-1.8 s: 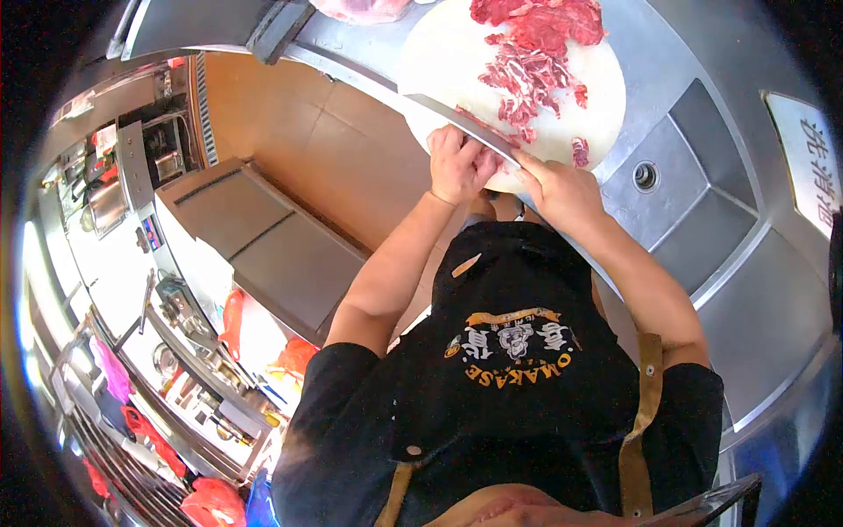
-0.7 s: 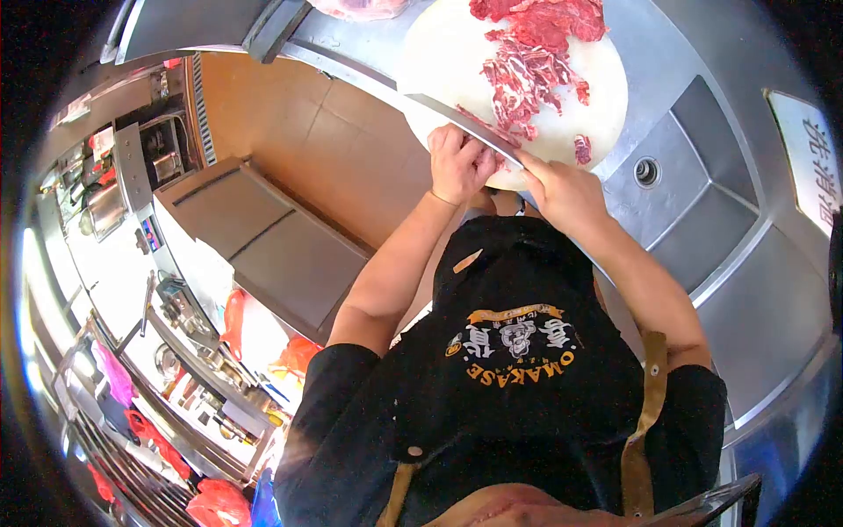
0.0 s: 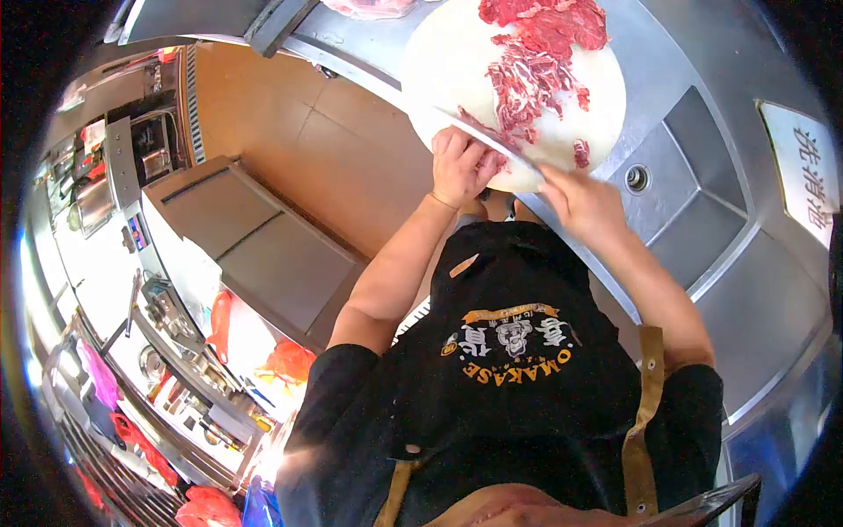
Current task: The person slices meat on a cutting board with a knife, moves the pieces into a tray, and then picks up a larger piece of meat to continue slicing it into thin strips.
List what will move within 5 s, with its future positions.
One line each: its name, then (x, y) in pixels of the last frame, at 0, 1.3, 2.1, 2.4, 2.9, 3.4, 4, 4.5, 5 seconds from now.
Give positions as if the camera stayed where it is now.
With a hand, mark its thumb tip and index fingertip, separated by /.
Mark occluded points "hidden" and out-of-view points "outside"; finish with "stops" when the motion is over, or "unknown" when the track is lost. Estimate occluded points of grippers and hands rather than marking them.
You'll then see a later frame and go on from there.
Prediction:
steel cleaver with black handle: (491, 142) (505, 155) (455, 99) (515, 73) (514, 113) (488, 124) (471, 64) (501, 141) (457, 86)
small chunk of marbled meat: (489, 145) (484, 146) (490, 147) (492, 152) (493, 131) (485, 135) (491, 130) (487, 134) (479, 125)
large bunch of sliced meat strips: (529, 84) (529, 84) (529, 84) (553, 78) (541, 84) stops
left hand: (493, 156)/(493, 142) (492, 158)/(492, 143) (499, 164)/(494, 147) (505, 179)/(497, 149) (496, 151)/(495, 129) stops
right hand: (546, 188)/(541, 162) (561, 215)/(556, 188) (511, 128)/(508, 116) (560, 132)/(559, 115) (549, 168)/(548, 142) (535, 180)/(530, 158) (510, 88)/(510, 77) (547, 204)/(545, 179) (496, 122)/(490, 107)

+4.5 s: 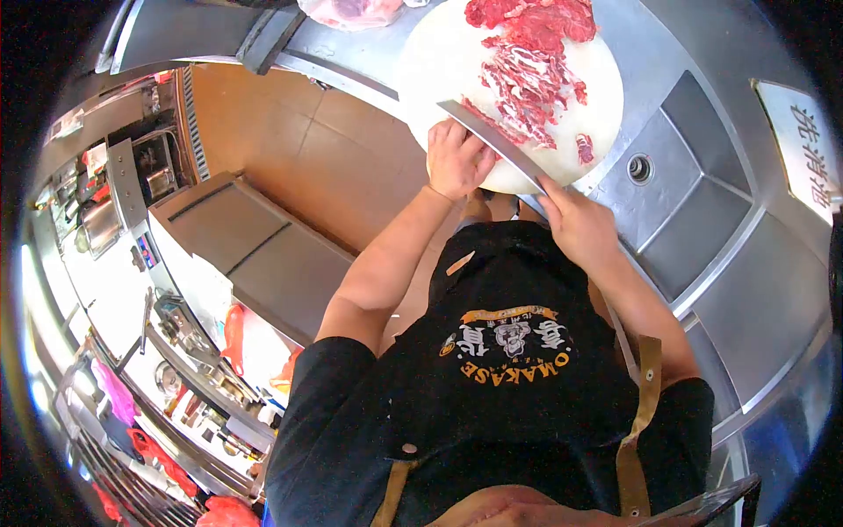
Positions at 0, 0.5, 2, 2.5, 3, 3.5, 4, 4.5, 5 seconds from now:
steel cleaver with black handle: (495, 142) (448, 91) (501, 151) (466, 120) (492, 146) (472, 125) (481, 139) (501, 148) (505, 100)
right hand: (546, 203)/(542, 177) (489, 124)/(482, 109) (552, 208)/(545, 180) (515, 166)/(512, 141) (547, 199)/(538, 173) (523, 173)/(517, 146) (545, 189)/(538, 162) (553, 201)/(548, 176) (528, 142)/(525, 119)

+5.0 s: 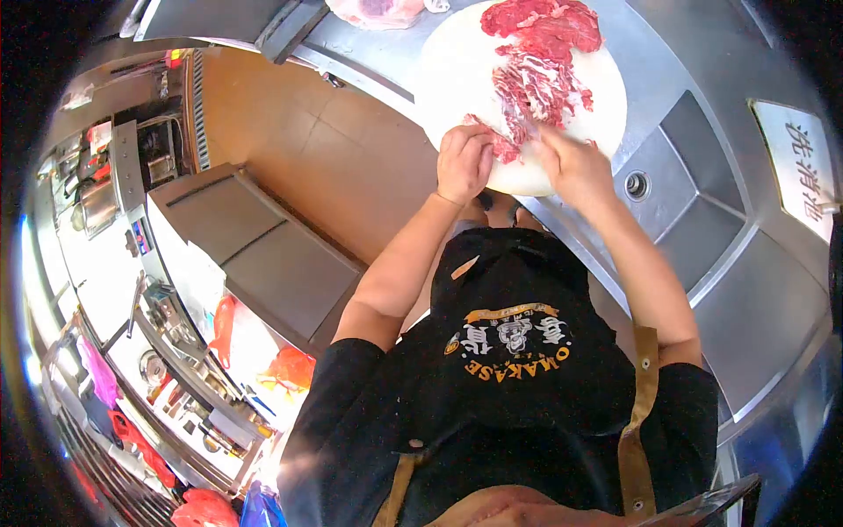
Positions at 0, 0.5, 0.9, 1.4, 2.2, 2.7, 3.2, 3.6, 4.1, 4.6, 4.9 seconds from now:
steel cleaver with black handle: (516, 105) (478, 131) (436, 86) (498, 145) (431, 81) (503, 156) (483, 134) (495, 114) (480, 139) (462, 114) (479, 128)
small chunk of marbled meat: (495, 141) (491, 142) (487, 138) (487, 140) (485, 140) (487, 139) (489, 140) (492, 141) (489, 141) (482, 128) (489, 136)
right hand: (536, 146)/(534, 125) (531, 182)/(526, 157) (486, 120)/(486, 112) (541, 189)/(539, 162) (482, 113)/(480, 110) (551, 208)/(546, 181) (528, 178)/(525, 160) (527, 140)/(526, 125) (536, 192)/(533, 168) (513, 155)/(516, 143) (527, 167)/(532, 154)

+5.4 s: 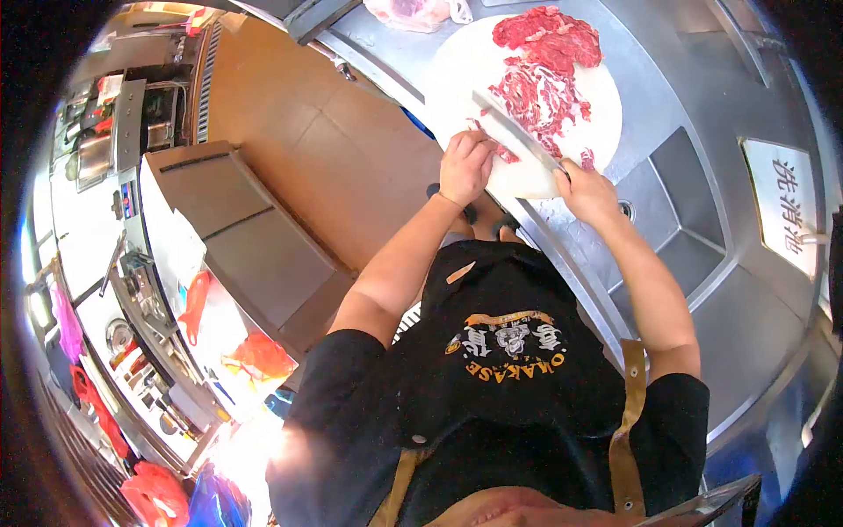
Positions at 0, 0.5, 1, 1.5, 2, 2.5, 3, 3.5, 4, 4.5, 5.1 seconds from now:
steel cleaver with black handle: (516, 130) (520, 149) (526, 153) (521, 160) (498, 125) (484, 138) (507, 160) (504, 155) (485, 122) (464, 94) (506, 138)
small chunk of marbled meat: (494, 145) (495, 147) (494, 145) (494, 146) (494, 148) (489, 144) (487, 143) (489, 140) (481, 124) stops
left hand: (492, 153)/(494, 146) (487, 153)/(491, 144) (485, 151)/(487, 142) (484, 147)/(487, 140) (485, 150)/(488, 141) (487, 153)/(488, 141) (487, 153)/(486, 143) (489, 153)/(490, 140) (481, 136)/(482, 126) (485, 137)/(488, 128) (479, 135)/(481, 125)
right hand: (557, 175)/(562, 167) (553, 203)/(558, 190) (571, 221)/(569, 207) (557, 215)/(554, 208) (515, 139)/(516, 124) (526, 189)/(524, 178) (548, 217)/(545, 203) (542, 206)/(540, 193) (521, 163)/(517, 159) (504, 135)/(502, 139) (549, 189)/(546, 183)

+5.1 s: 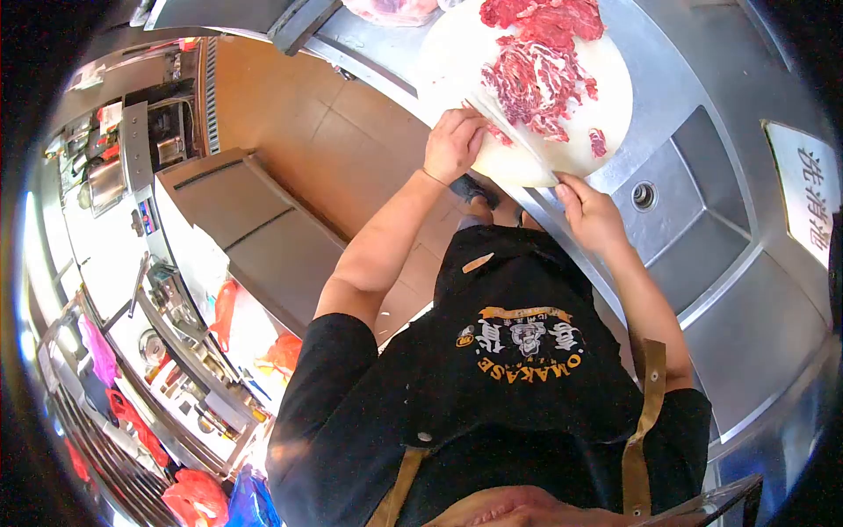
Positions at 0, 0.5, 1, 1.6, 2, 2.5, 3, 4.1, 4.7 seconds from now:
steel cleaver with black handle: (511, 136) (486, 121) (474, 101) (485, 123) (483, 120) (491, 123) (477, 80) (455, 77) (528, 138)
right hand: (560, 189)/(557, 181) (529, 160)/(525, 154) (521, 146)/(518, 144) (528, 179)/(526, 161) (528, 176)/(527, 162) (534, 173)/(533, 160) (525, 128)/(525, 116) (499, 121)/(503, 129) (574, 203)/(571, 196)

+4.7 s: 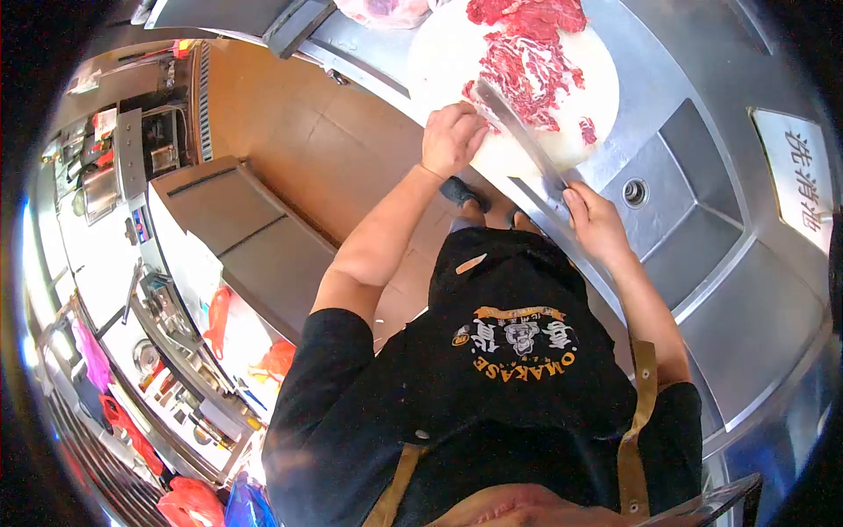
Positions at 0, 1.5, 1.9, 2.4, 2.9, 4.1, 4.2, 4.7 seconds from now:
steel cleaver with black handle: (519, 132) (586, 134) (604, 145) (530, 137) outside (544, 126) (525, 132) (503, 0)
large bunch of sliced meat strips: (524, 78) (524, 78) (534, 65) (519, 65) outside outside stops
small bunch of sliced meat strips: hidden hidden hidden (545, 75) (545, 75) (537, 72) (523, 78) outside
left hand: (485, 131)/(484, 123) (497, 106)/(481, 90) (548, 98)/(523, 60) (528, 82)/(498, 49) outside (553, 80)/(535, 41) (543, 83)/(530, 52) outside
right hand: (566, 193)/(563, 187) (626, 183)/(611, 206) (627, 191)/(612, 209) (556, 173)/(547, 190) outside (551, 170)/(543, 169) (535, 177)/(526, 171) (529, 40)/(520, 58)

